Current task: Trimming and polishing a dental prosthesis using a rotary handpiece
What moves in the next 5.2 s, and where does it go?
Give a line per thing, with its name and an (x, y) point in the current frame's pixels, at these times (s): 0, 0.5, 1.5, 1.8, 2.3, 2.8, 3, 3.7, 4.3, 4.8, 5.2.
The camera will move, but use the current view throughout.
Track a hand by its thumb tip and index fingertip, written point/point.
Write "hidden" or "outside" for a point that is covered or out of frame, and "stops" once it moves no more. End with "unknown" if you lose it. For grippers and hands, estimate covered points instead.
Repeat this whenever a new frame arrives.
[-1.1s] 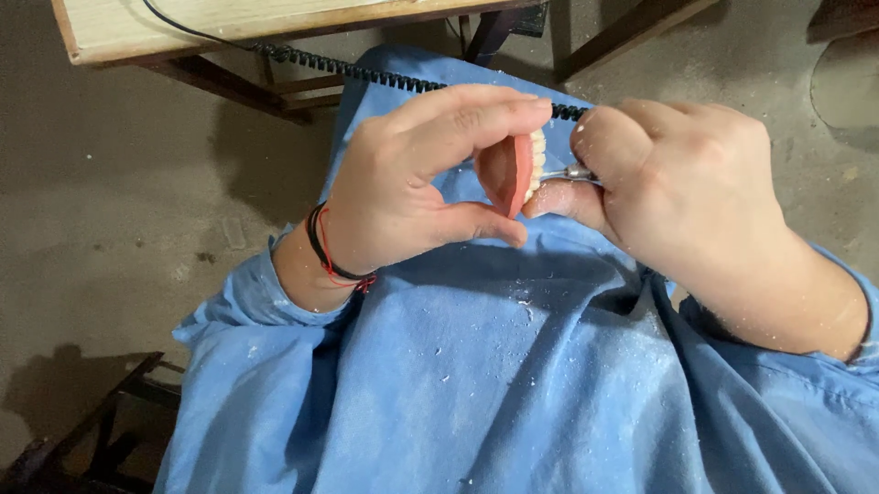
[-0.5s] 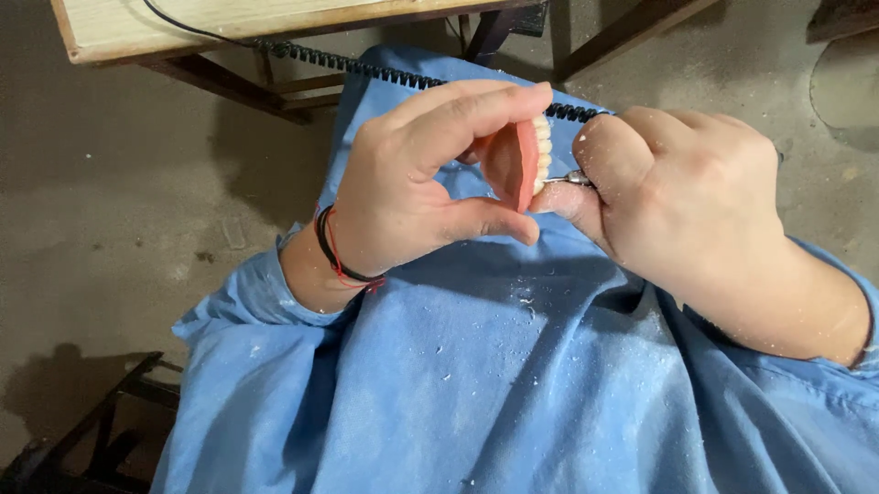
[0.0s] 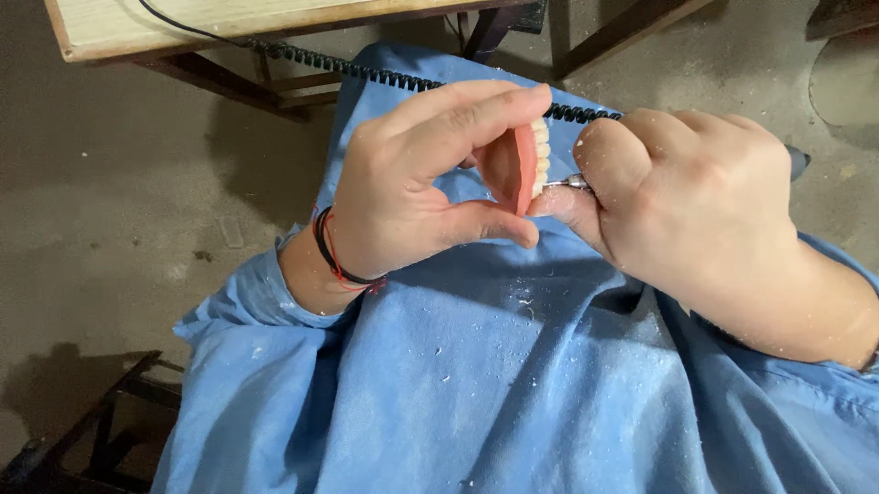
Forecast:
pink denture with white teeth: (518, 165) (518, 163) (524, 157) (527, 155) (496, 165) (498, 183) (498, 183) (504, 175) stops
rotary handpiece with coiled cord: (673, 173) (676, 166) (649, 174) (629, 175) (592, 163) (694, 131) (697, 138) (657, 182) (653, 176) (655, 167) (653, 168)
left hand: (536, 235)/(541, 103) (541, 238)/(547, 104) (536, 240)/(547, 93) (531, 180)/(567, 126) (495, 137)/(518, 156) (512, 155)/(502, 187) (514, 151)/(499, 184) (507, 149)/(508, 169) stops
right hand: (529, 198)/(634, 187) (537, 199)/(633, 184) (545, 210)/(615, 169) (538, 182)/(544, 102) (533, 209)/(559, 152) (512, 204)/(644, 159) (512, 200)/(639, 159) (528, 192)/(614, 178) (525, 194)/(609, 176) (526, 191)/(619, 178) (524, 190)/(611, 176)

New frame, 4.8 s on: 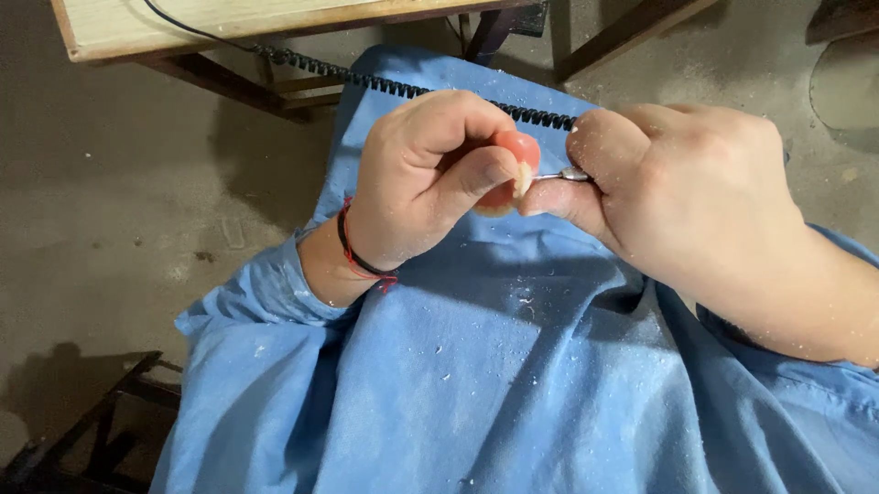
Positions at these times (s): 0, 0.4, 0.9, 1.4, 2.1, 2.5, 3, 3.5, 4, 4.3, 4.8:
pink denture with white teeth: (510, 172) (508, 170) (506, 169) (507, 168) (507, 176) (507, 185) (506, 181) (505, 177) (506, 174) (511, 152) (519, 156)
rotary handpiece with coiled cord: (657, 169) (654, 169) (650, 169) (655, 167) (654, 160) (664, 161) (662, 167) (667, 162) (660, 162) (634, 165) (631, 173)
left hand: (513, 157)/(519, 168) (508, 155)/(515, 166) (504, 152)/(512, 167) (505, 152)/(512, 166) (508, 155)/(519, 169) (513, 164)/(525, 178) (508, 157)/(523, 164) (513, 153)/(521, 162) (505, 142)/(521, 156) (512, 143)/(508, 134) (523, 153)/(517, 144)
right hand: (528, 192)/(620, 179) (526, 191)/(613, 178) (522, 194)/(614, 180) (523, 191)/(623, 183) (530, 189)/(619, 160) (530, 197)/(629, 173) (527, 186)/(630, 179) (524, 185)/(632, 173) (528, 187)/(629, 173) (543, 208)/(580, 125) (537, 156)/(552, 127)

